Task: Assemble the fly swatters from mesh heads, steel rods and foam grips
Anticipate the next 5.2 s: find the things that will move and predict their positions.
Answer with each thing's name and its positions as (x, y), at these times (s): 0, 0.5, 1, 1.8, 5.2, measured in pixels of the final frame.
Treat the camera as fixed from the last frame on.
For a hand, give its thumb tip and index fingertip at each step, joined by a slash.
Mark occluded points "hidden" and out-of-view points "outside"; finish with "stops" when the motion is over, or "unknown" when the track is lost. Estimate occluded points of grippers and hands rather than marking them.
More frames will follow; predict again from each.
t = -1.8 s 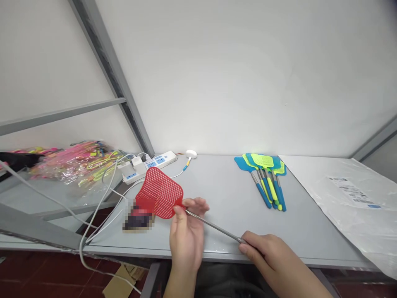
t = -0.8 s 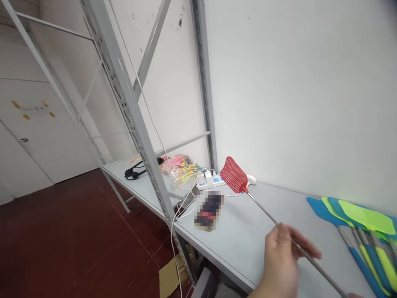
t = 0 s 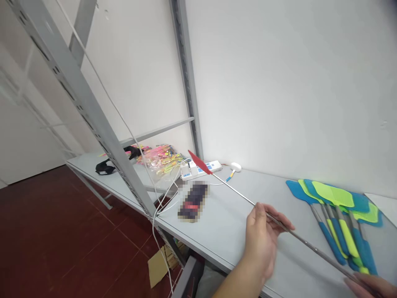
red telescopic fly swatter: (273, 218) (262, 212) (291, 225) (247, 184) (243, 181)
left hand: (259, 202)/(278, 213) (249, 192)/(262, 205) (271, 202)/(283, 210) (261, 186)/(275, 197) (214, 166)/(222, 170)

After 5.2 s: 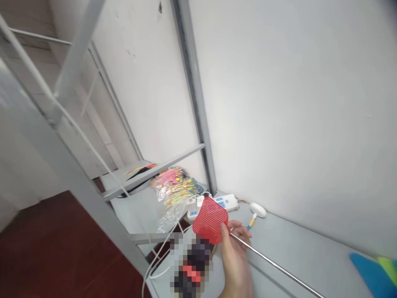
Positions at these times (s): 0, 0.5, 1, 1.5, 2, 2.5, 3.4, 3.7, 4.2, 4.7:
red telescopic fly swatter: (273, 263) outside outside (314, 272) (323, 279) (322, 279) outside outside outside outside
bunch of blue and green fly swatters: (377, 277) (377, 277) (377, 277) (377, 277) (377, 277) (377, 277) (377, 277) (377, 277) (377, 277) outside
left hand: (226, 222)/(238, 227) (259, 247)/(278, 249) (253, 237)/(269, 239) (240, 209)/(252, 215) (250, 221)/(262, 232) (255, 224)/(267, 237) (306, 262)/(323, 294) (332, 278)/outside outside outside

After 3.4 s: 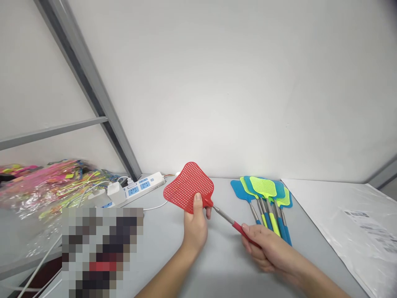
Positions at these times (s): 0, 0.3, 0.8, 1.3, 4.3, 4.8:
red telescopic fly swatter: (217, 210) (221, 213) (276, 207) (275, 206) (223, 216) (223, 215)
bunch of blue and green fly swatters: (265, 206) (265, 206) (265, 206) (264, 210) (216, 227) (216, 225)
left hand: (199, 194)/(209, 208) (211, 196)/(217, 210) (235, 220)/(236, 227) (232, 225)/(232, 234) unknown
right hand: (243, 224)/(250, 253) (241, 237)/(237, 249) (288, 216)/(283, 213) (256, 214)/(276, 201) (236, 236)/(231, 221) (235, 236)/(230, 219)

